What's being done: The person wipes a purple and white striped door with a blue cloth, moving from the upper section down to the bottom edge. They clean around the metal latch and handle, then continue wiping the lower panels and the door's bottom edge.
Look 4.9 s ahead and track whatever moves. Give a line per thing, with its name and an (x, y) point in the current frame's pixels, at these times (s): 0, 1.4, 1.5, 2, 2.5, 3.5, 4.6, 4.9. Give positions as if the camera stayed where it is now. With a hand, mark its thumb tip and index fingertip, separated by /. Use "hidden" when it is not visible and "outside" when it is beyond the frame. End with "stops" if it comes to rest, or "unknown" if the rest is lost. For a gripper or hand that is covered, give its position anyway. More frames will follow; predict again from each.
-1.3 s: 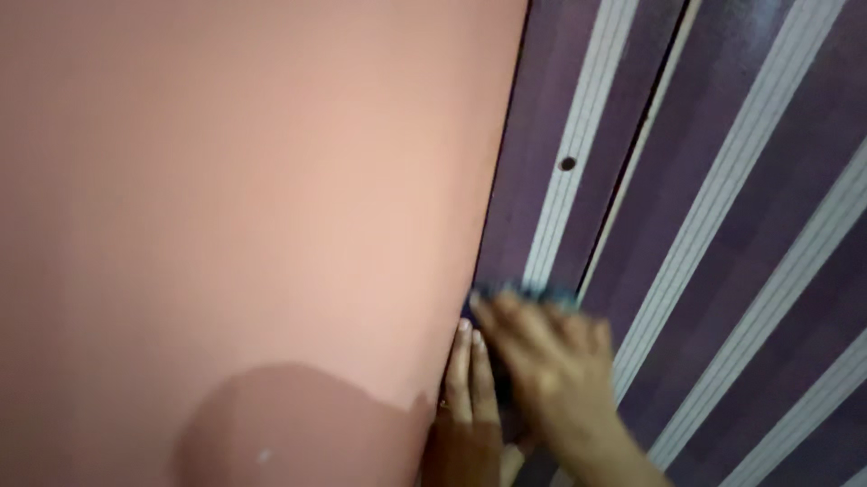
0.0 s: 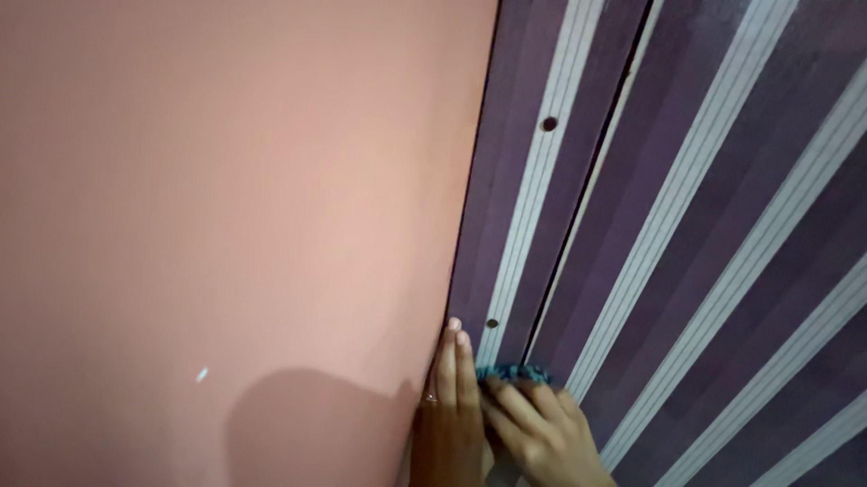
blue patterned cloth: (513, 377) (594, 320) (558, 378) (562, 397) (656, 357) (852, 420) outside outside
left hand: (497, 403)/(464, 329) (537, 416)/(496, 332) (532, 412)/(499, 330) (542, 423)/(526, 335) (539, 403)/(555, 337) (611, 403)/(615, 320) (665, 412)/(688, 306) (670, 420)/(706, 306)
right hand: (498, 401)/(484, 380) (583, 349)/(575, 326) (556, 383)/(543, 355) (589, 407)/(559, 371) (665, 374)/(642, 336) (830, 407)/(811, 364) outside outside

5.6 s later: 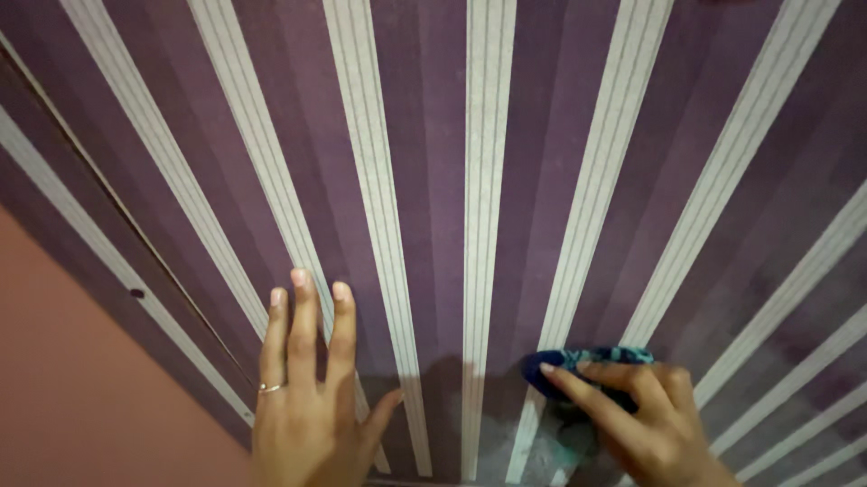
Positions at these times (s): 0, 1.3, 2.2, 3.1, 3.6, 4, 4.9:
blue patterned cloth: (583, 375) (617, 454) (479, 275) (562, 386) (558, 390) (530, 480) (552, 369)
left hand: (405, 394)/(341, 286) (622, 485)/(566, 417) (513, 340)/(516, 308) (555, 420)/(569, 410) (530, 424)/(550, 413) outside/(530, 486) (537, 394)/(555, 385)
right hand: (580, 385)/(556, 361) (637, 429)/(609, 388) (618, 381)/(625, 340) (637, 378)/(631, 349) (641, 377)/(623, 341) (654, 392)/(633, 355) (645, 388)/(634, 348)

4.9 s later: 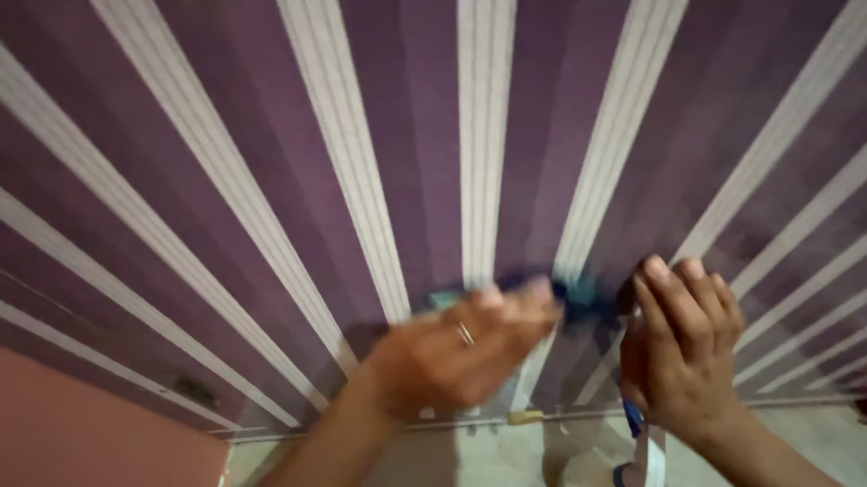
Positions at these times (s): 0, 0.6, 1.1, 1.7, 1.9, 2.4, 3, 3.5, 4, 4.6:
blue patterned cloth: (542, 298) (455, 335) (450, 329) (461, 317) (429, 171) (377, 206) (322, 289) (186, 271) (60, 319) outside
left hand: (521, 324)/(544, 316) (442, 349)/(469, 338) (447, 338)/(467, 328) (453, 328)/(463, 327) (434, 243)/(450, 227) (402, 265)/(409, 237) (367, 313)/(351, 285) (263, 283)/(181, 238) (125, 317)/(35, 285) (71, 329)/outside
right hand: (640, 321)/(636, 278) (587, 361)/(567, 319) (597, 347)/(584, 302) (600, 337)/(581, 295) (608, 338)/(587, 302) (592, 329)/(576, 302) (583, 313)/(575, 291) (587, 320)/(572, 293) (536, 321)/(518, 277) (408, 296)/(402, 204)

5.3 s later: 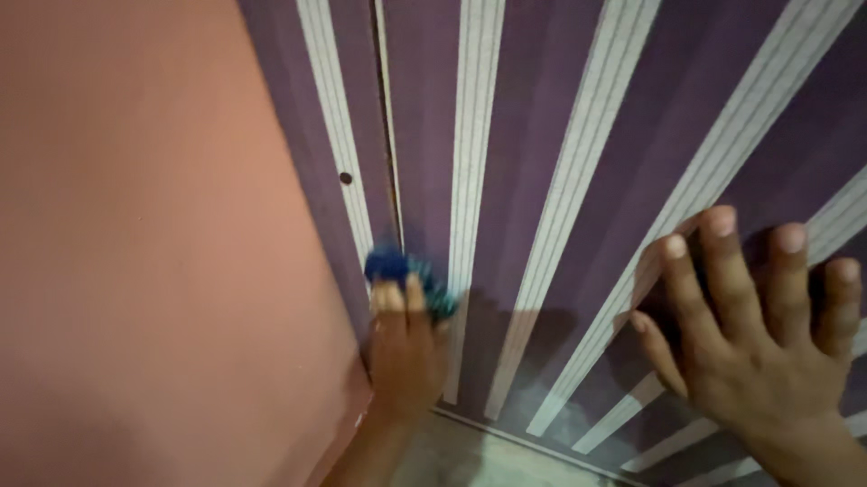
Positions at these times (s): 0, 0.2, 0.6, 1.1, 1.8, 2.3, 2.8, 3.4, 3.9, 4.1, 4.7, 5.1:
blue patterned cloth: (410, 280) (392, 279) (373, 318) (386, 350) (372, 318) (456, 431) (504, 411) (459, 359) (460, 370) (473, 377) (500, 420) (514, 432)
left hand: (446, 311)/(409, 269) (431, 307)/(384, 264) (413, 330)/(358, 307) (403, 362)/(367, 330) (405, 367)/(365, 322) (431, 429)/(430, 389) (456, 417)/(413, 378) (391, 374)/(381, 361) (399, 371)/(387, 360) (399, 372)/(388, 359) (403, 362)/(390, 354) (405, 363)/(392, 354)
right hand: (645, 319)/(686, 242) (642, 322)/(682, 245) (644, 323)/(681, 242) (645, 317)/(683, 235) (663, 306)/(695, 225) (536, 472)/(524, 432) (509, 429)/(513, 388) (466, 383)/(437, 365) (475, 389)/(447, 369) (474, 398)/(453, 375) (487, 444)/(462, 420) (507, 457)/(479, 430)

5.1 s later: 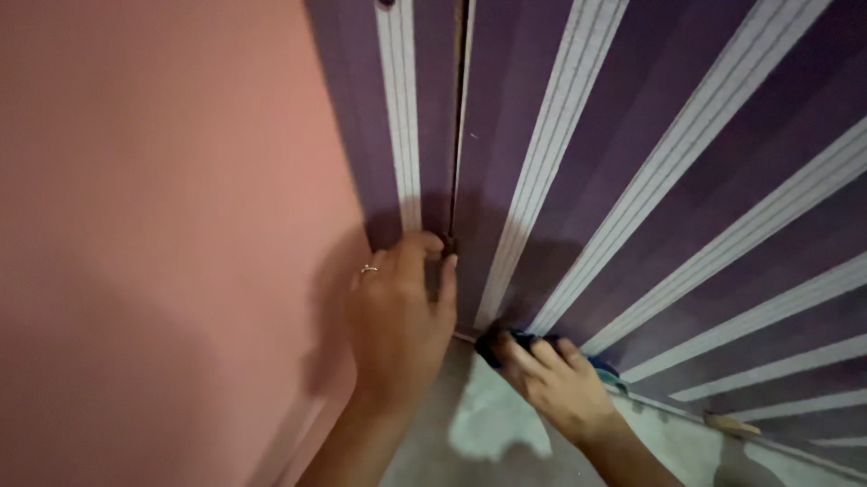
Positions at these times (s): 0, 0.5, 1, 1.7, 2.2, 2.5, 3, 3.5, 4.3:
blue patterned cloth: (539, 350) (559, 346) (581, 327) (655, 311) (691, 340) (768, 359) (816, 363) outside (801, 375)
left hand: (449, 258)/(436, 246) (452, 259)/(433, 248) (451, 259)/(437, 249) (526, 287)/(532, 230) (572, 305)/(618, 234) (556, 317)/(605, 244) (580, 305)/(621, 246) (768, 290)/outside (760, 272)/(847, 240)
right hand: (528, 372)/(502, 344) (564, 367)/(526, 333) (601, 342)/(578, 310) (677, 336)/(663, 308) (712, 368)/(696, 340) (777, 381)/(768, 359) (808, 400)/(805, 373) outside (837, 402)/(808, 361)

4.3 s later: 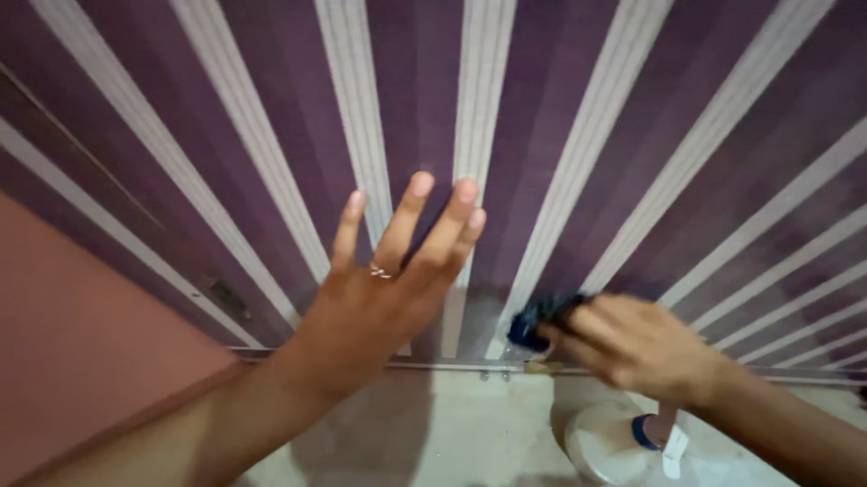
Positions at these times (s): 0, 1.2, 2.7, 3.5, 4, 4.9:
blue patterned cloth: (546, 322) (586, 299) (556, 334) (500, 359) (486, 363) (452, 392)
white spray bottle with blue nozzle: (626, 436) (626, 436) outside outside stops
left hand: (440, 258)/(475, 209) (597, 417)/(564, 324) outside/(509, 475) (435, 312)/(474, 292) (427, 315)/(467, 291) (441, 389)/(426, 377)
right hand: (581, 333)/(543, 309) (620, 333)/(580, 311) (588, 357)/(562, 339) (519, 381)/(504, 366) (509, 377)/(493, 366) (466, 388)/(446, 365)

